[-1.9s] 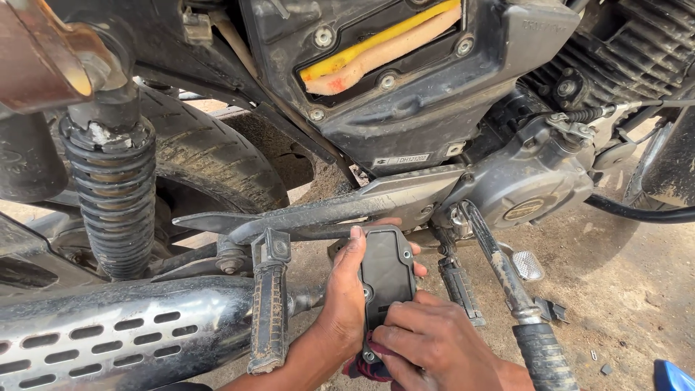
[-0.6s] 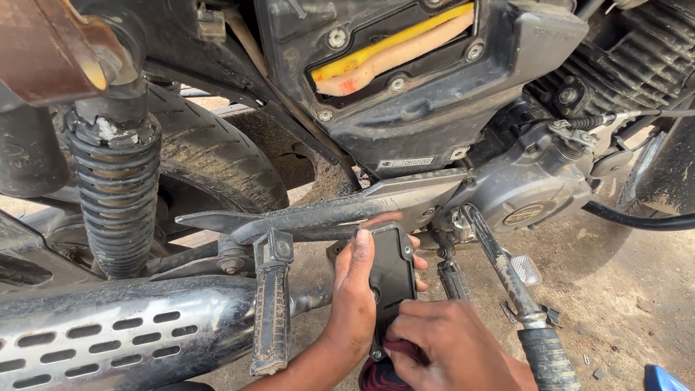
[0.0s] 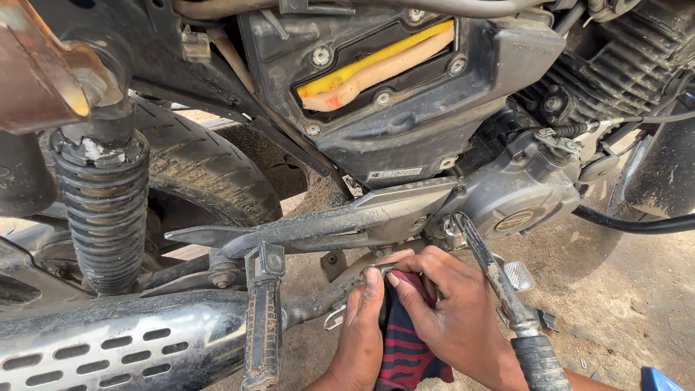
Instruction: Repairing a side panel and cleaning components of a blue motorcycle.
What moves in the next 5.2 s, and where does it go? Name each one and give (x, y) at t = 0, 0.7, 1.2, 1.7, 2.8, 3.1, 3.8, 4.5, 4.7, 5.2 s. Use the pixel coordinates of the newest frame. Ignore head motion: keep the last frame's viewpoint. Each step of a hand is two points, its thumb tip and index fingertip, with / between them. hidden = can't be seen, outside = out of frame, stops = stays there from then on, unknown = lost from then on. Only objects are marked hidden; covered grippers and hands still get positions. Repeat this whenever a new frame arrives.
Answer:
black plastic air filter cover: (384, 310) (382, 298) (380, 278) (378, 295) (390, 269) (393, 278) (395, 287) (402, 281) (402, 284) (386, 285)
red and navy striped cloth: (407, 337) (404, 325) (389, 325) (407, 332) (407, 315) (404, 321) (413, 323) (415, 322) (417, 322) (409, 326)
left hand: (367, 264)/(409, 261) (360, 254)/(398, 250) (354, 243)/(397, 240) (343, 235)/(387, 228) (375, 270)/(405, 251) (371, 261)/(417, 251) (376, 266)/(413, 255) (387, 270)/(411, 263) (387, 271)/(411, 265) (382, 274)/(409, 267)
right hand: (395, 283)/(396, 267) (402, 293)/(414, 284) (385, 318)/(382, 292) (419, 330)/(412, 319) (411, 283)/(409, 266) (403, 307)/(403, 287) (409, 288)/(408, 272) (415, 288)/(416, 269) (415, 292)/(411, 275) (407, 301)/(404, 286)

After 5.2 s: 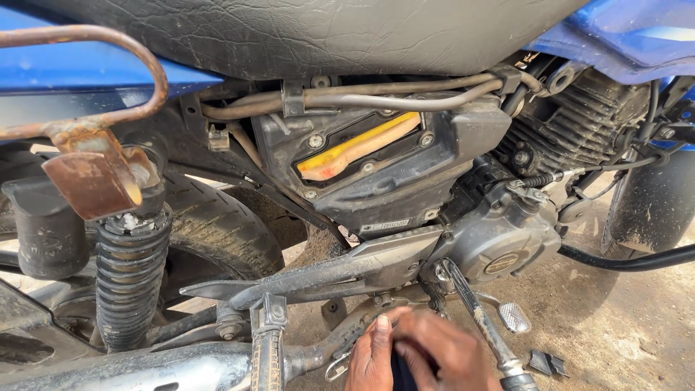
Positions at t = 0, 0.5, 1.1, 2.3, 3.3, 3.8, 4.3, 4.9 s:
red and navy striped cloth: (404, 369) (389, 376) (418, 343) hidden (406, 386) (403, 387) (406, 368) (405, 386)
left hand: (378, 318)/(404, 310) (350, 301)/(377, 301) (343, 295)/(363, 302) (345, 291)/(390, 302) (345, 291)/(387, 299) (345, 291)/(388, 299) (358, 296)/(387, 290) (368, 292)/(380, 279)
right hand: (402, 344)/(398, 329) (383, 371)/(377, 351) (411, 356)/(407, 320) outside/(395, 388) (401, 372)/(412, 350) (396, 359)/(423, 353) (393, 345)/(394, 330) (407, 354)/(392, 332)

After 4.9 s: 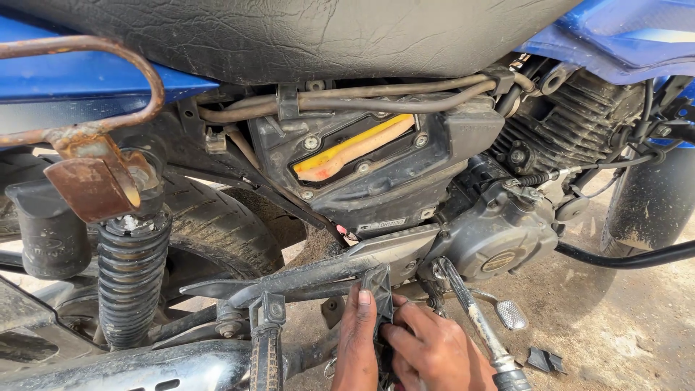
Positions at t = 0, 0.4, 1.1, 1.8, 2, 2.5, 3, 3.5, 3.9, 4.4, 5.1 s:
black plastic air filter cover: (381, 320) (385, 315) (394, 322) (391, 324) (392, 323) (394, 320) (395, 320) (391, 321) (391, 322) (389, 326) (394, 322)
red and navy striped cloth: (397, 382) (403, 350) (407, 369) (413, 371) (414, 358) (426, 356) (417, 352) (403, 373) (413, 351) (413, 362) (411, 368)
left hand: (361, 290)/(374, 276) (368, 290)/(380, 276) (381, 298)/(389, 286) (372, 293)/(374, 294) (374, 291)/(374, 293) (375, 287)/(373, 291) (376, 288)/(374, 294) (366, 282)/(404, 294) (369, 290)/(383, 298) (369, 291)/(396, 303) (373, 294)/(394, 303)
right hand: (400, 350)/(385, 329) (390, 343)/(394, 331) (398, 347)/(407, 349) (397, 343)/(403, 336) (398, 335)/(403, 321) (421, 346)/(401, 327) (419, 355)/(406, 336) (394, 364)/(391, 345) (396, 347)/(397, 335) (401, 348)/(397, 336) (399, 362)/(400, 350)

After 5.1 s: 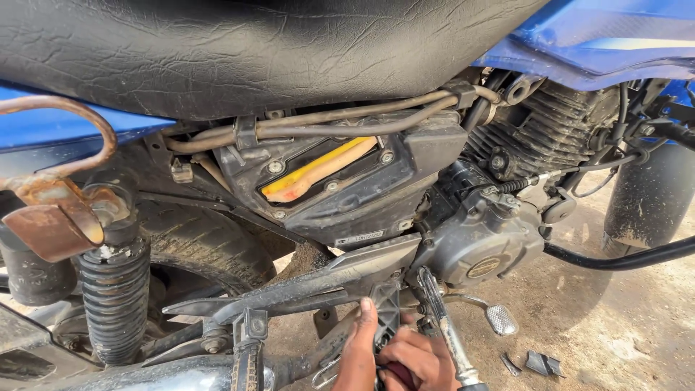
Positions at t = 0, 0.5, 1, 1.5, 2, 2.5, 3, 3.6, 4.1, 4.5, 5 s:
black plastic air filter cover: (384, 328) (380, 318) (380, 319) (381, 322) (377, 332) (381, 340) (375, 339) (375, 366) (381, 365) (384, 367) (377, 361)
red and navy striped cloth: (397, 375) (400, 359) (394, 365) (395, 370) (396, 389) outside (397, 380) (400, 380) (404, 356) (387, 381) (397, 388)
left hand: (362, 301)/(386, 309) (359, 298)/(380, 300) (353, 291)/(391, 300) (356, 292)/(393, 298) (354, 295)/(390, 306) (358, 298)/(396, 312) (354, 293)/(396, 316) (360, 304)/(386, 321) (375, 306)/(392, 333) (382, 309)/(398, 332) (369, 300)/(390, 329)
right hand: (387, 369)/(387, 358) (386, 349)/(392, 345) (381, 358)/(386, 347) (383, 363)/(383, 350) (380, 367)/(381, 353) (396, 384)/(396, 378) (384, 362)/(386, 347) (393, 356)/(393, 343) (387, 386)/(383, 373) outside/(383, 369) (387, 365)/(388, 353)

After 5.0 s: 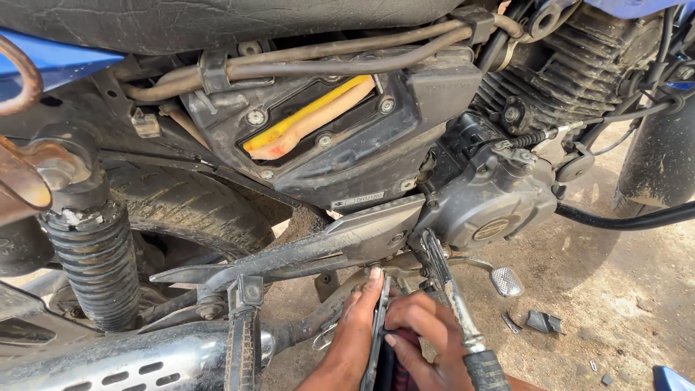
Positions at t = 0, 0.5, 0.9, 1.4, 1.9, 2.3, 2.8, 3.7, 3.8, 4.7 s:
black plastic air filter cover: (378, 331) (375, 336) (372, 330) (378, 332) (378, 336) (382, 331) (383, 330) (381, 340) (378, 339) (376, 359)
red and navy striped cloth: (399, 361) (402, 355) (392, 359) (383, 364) (388, 368) (385, 376) (386, 378) (398, 367) (395, 366) (406, 366)
left hand: (370, 270)/(392, 300) (370, 272)/(391, 308) (365, 270)/(389, 295) (374, 272)/(390, 304) (378, 275)/(394, 306) (379, 274)/(398, 305) (380, 267)/(394, 298) (381, 275)/(399, 303) (380, 276)/(402, 310) (378, 309)/(389, 316)
right hand: (389, 337)/(390, 325) (391, 327)/(396, 315) (379, 353)/(387, 318) (387, 357)/(382, 346) (382, 353)/(381, 344) (382, 385)/(378, 371) (381, 372)/(381, 357) (403, 341)/(390, 322) (401, 337)/(391, 319) (405, 349)/(398, 328)

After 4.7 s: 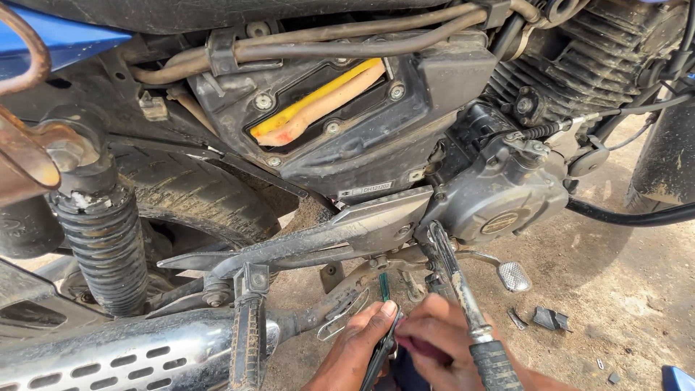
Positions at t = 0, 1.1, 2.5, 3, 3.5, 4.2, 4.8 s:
black plastic air filter cover: (380, 353) (373, 357) (379, 346) (389, 337) (382, 337) (370, 334) (363, 341)
red and navy striped cloth: (410, 361) (390, 368) (416, 357) (413, 358) (405, 358) (398, 355) (405, 325)
left hand: (383, 303)/(394, 310) (373, 311)/(389, 327) (370, 302)/(400, 299) (377, 314)/(397, 310) (372, 307)/(388, 300) (361, 300)/(382, 299) (350, 300)/(380, 287)
right hand: (410, 344)/(403, 322) (399, 353)/(390, 332) (412, 321)/(407, 303) (408, 350)/(403, 328) (401, 332)/(396, 313) (396, 320)/(391, 304) (394, 290)/(392, 280)

